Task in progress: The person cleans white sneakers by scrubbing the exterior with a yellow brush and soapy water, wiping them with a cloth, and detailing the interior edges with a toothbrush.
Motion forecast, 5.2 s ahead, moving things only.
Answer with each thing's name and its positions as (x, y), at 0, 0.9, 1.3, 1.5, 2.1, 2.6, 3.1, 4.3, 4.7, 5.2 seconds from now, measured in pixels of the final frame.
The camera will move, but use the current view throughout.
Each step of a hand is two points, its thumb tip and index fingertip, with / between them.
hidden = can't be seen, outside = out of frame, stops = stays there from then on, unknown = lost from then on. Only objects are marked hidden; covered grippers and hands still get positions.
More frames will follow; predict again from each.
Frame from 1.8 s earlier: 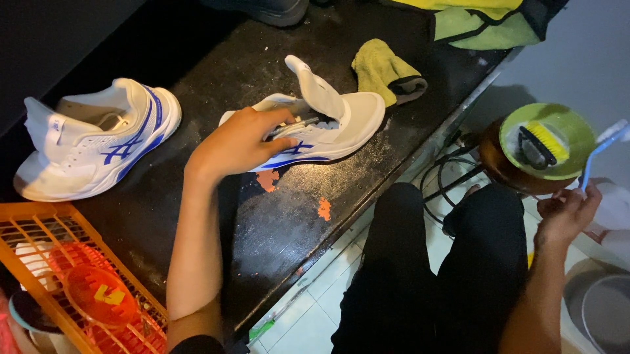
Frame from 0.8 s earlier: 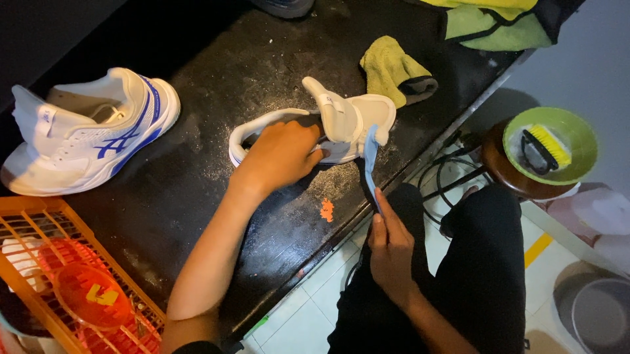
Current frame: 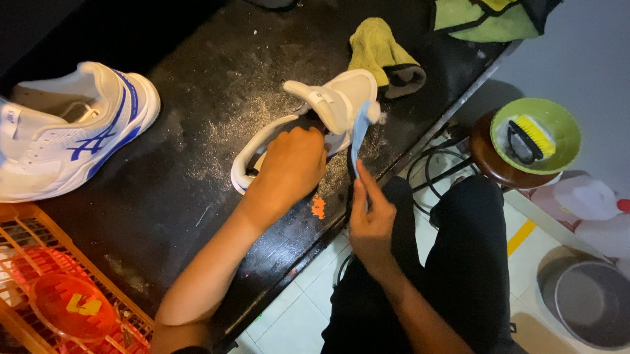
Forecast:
white sneaker with blue stripes: (310, 125) (308, 127) (307, 127) (303, 127) (299, 134) (294, 133) (295, 131) (298, 145) (299, 143) (303, 144)
light blue long-handled brush: (358, 140) (362, 119) (353, 143) (354, 98) (346, 99) (355, 152) (363, 155) (330, 160) (325, 141) (327, 148)
left hand: (318, 148)/(309, 141) (312, 152)/(310, 149) (310, 152)/(311, 151) (308, 151)/(310, 150) (302, 153)/(307, 152) (329, 165)/(298, 135) (343, 141)/(299, 134) (301, 145)/(305, 138) (312, 148)/(303, 143) (315, 149)/(307, 142)
right hand: (358, 186)/(357, 162) (367, 161)/(363, 138) (357, 189)/(353, 163) (363, 145)/(358, 121) (359, 142)/(351, 119) (374, 200)/(362, 172) (381, 207)/(370, 171) (353, 214)/(339, 183) (339, 205)/(329, 171) (339, 209)/(329, 171)

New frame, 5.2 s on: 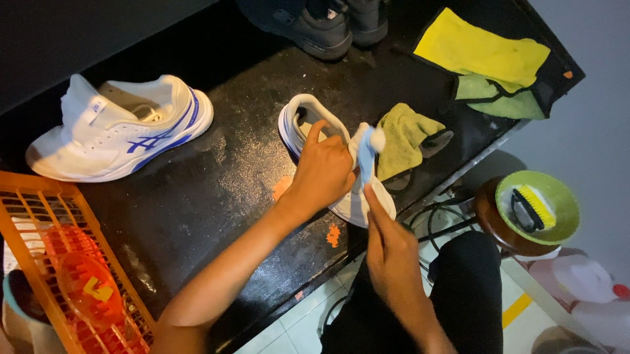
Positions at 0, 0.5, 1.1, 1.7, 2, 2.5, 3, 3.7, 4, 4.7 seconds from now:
white sneaker with blue stripes: (340, 162) (341, 162) (339, 164) (338, 162) (338, 161) (342, 161) (351, 164) (354, 163) stops
light blue long-handled brush: (366, 166) (368, 185) (373, 169) (366, 149) (370, 172) (378, 156) (390, 159) (373, 186) (384, 142) (389, 195)
left hand: (349, 168)/(343, 161) (348, 168)/(349, 151) (358, 172)/(346, 161) (352, 170)/(350, 166) (348, 166)/(347, 164) (360, 167)/(351, 164) (371, 166)/(358, 164) (360, 169)/(354, 165) (375, 167)/(354, 167) (355, 148)/(363, 136)
right hand: (369, 221)/(365, 186) (372, 238)/(368, 202) (377, 224)/(371, 192) (380, 214)/(373, 179) (379, 229)/(372, 197) (381, 209)/(377, 179) (396, 210)/(390, 177) (375, 236)/(371, 206) (395, 193)/(389, 163) (394, 241)/(392, 212)

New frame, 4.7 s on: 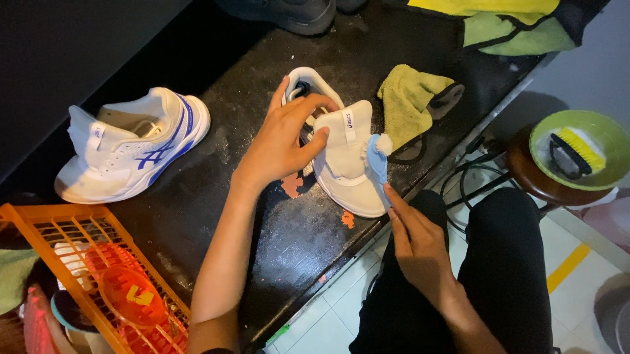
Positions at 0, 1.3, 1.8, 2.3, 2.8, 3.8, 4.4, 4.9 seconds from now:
white sneaker with blue stripes: (337, 145) (317, 144) (312, 143) (314, 143) (317, 144) stops
light blue long-handled brush: (380, 170) (357, 182) (361, 186) (359, 188) (364, 186) (349, 151) (355, 171) (357, 172)
left hand: (329, 129)/(336, 114) (322, 129)/(316, 113) (321, 121)/(315, 111) (323, 123)/(317, 113) (327, 122)/(320, 113) stops
right hand: (392, 217)/(386, 187) (376, 229)/(363, 198) (382, 231)/(369, 201) (373, 237)/(365, 204) (380, 242)/(371, 205) (366, 210)/(354, 175) (370, 224)/(361, 191) (371, 223)/(363, 191)

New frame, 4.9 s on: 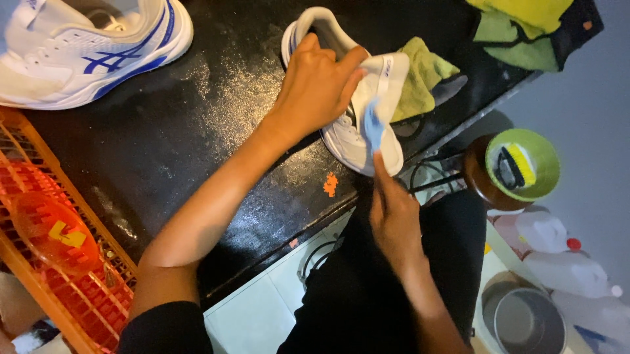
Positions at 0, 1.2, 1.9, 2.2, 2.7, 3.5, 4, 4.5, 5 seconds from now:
white sneaker with blue stripes: (345, 94) (350, 101) (365, 101) (360, 101) (360, 109) (360, 116) (366, 110) (368, 118) (375, 115)
light blue long-handled brush: (374, 134) (374, 154) (384, 125) (389, 87) (387, 104) (376, 132) (382, 109) (385, 179) (389, 129)
left hand: (365, 71)/(361, 57) (367, 74)/(362, 64) (361, 89)/(379, 74) (359, 88)/(377, 73) (367, 91)/(374, 84) (365, 95)/(371, 93) (365, 94)/(369, 95) (382, 103)/(375, 91) (383, 93)/(379, 92)
right hand: (374, 189)/(377, 154) (379, 210)/(381, 171) (388, 177)/(388, 141) (387, 152)/(389, 112) (386, 163)/(387, 125) (380, 185)/(381, 151) (376, 170)/(384, 135) (388, 230)/(395, 194) (394, 188)/(391, 152)

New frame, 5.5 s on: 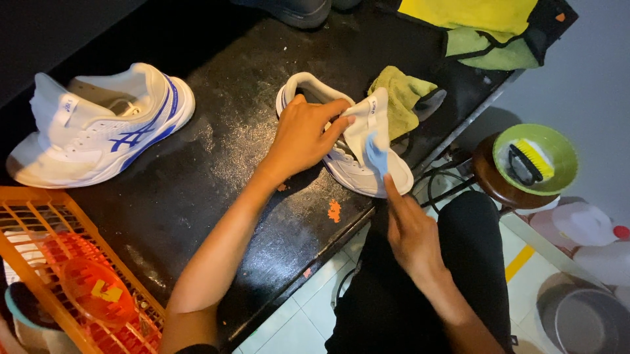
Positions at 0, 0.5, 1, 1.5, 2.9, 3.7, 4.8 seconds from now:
light blue long-handled brush: (379, 162) (384, 181) (368, 125) (364, 131) (370, 136) (365, 135) (393, 179)
left hand: (348, 118)/(352, 112) (346, 114)/(344, 112) (347, 121)/(340, 124) (345, 122)/(344, 120) (350, 131)/(348, 124) (345, 125)/(341, 123) (344, 128)/(343, 118)
right hand: (394, 210)/(385, 179) (397, 226)/(390, 196) (382, 180)/(373, 144) (379, 188)/(370, 154) (387, 183)/(377, 153) (380, 186)/(375, 154) (408, 221)/(400, 192)

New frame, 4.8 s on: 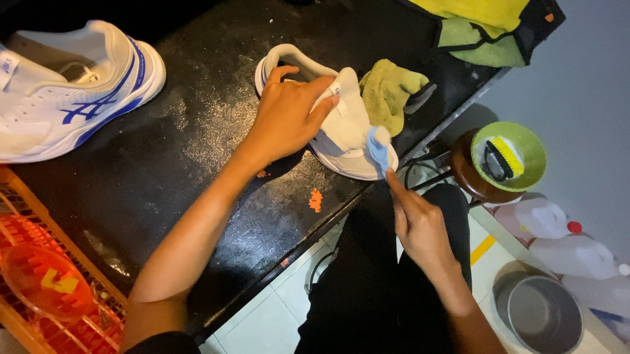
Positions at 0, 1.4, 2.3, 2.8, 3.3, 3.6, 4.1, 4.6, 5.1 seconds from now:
white sneaker with blue stripes: (329, 114) (326, 121) (333, 125) (344, 126) (355, 122) (355, 127) (346, 131) (349, 134) (333, 123)
light blue long-handled brush: (381, 157) (385, 157) (382, 159) (364, 129) (357, 118) (375, 174) (349, 94) (370, 174) (349, 129)
left hand: (335, 100)/(334, 90) (332, 104)/(326, 107) (337, 112)/(338, 109) (341, 108)/(344, 105) (343, 105)/(348, 98) (341, 112)/(350, 101) (344, 121)/(343, 122) (347, 116)/(336, 124) (328, 110)/(327, 113)
right hand: (393, 201)/(387, 171) (401, 195)/(389, 165) (400, 202)/(388, 173) (383, 180)/(374, 150) (376, 170)/(364, 136) (395, 218)/(384, 184) (365, 157)/(359, 121) (389, 227)/(381, 190) (366, 187)/(359, 148)

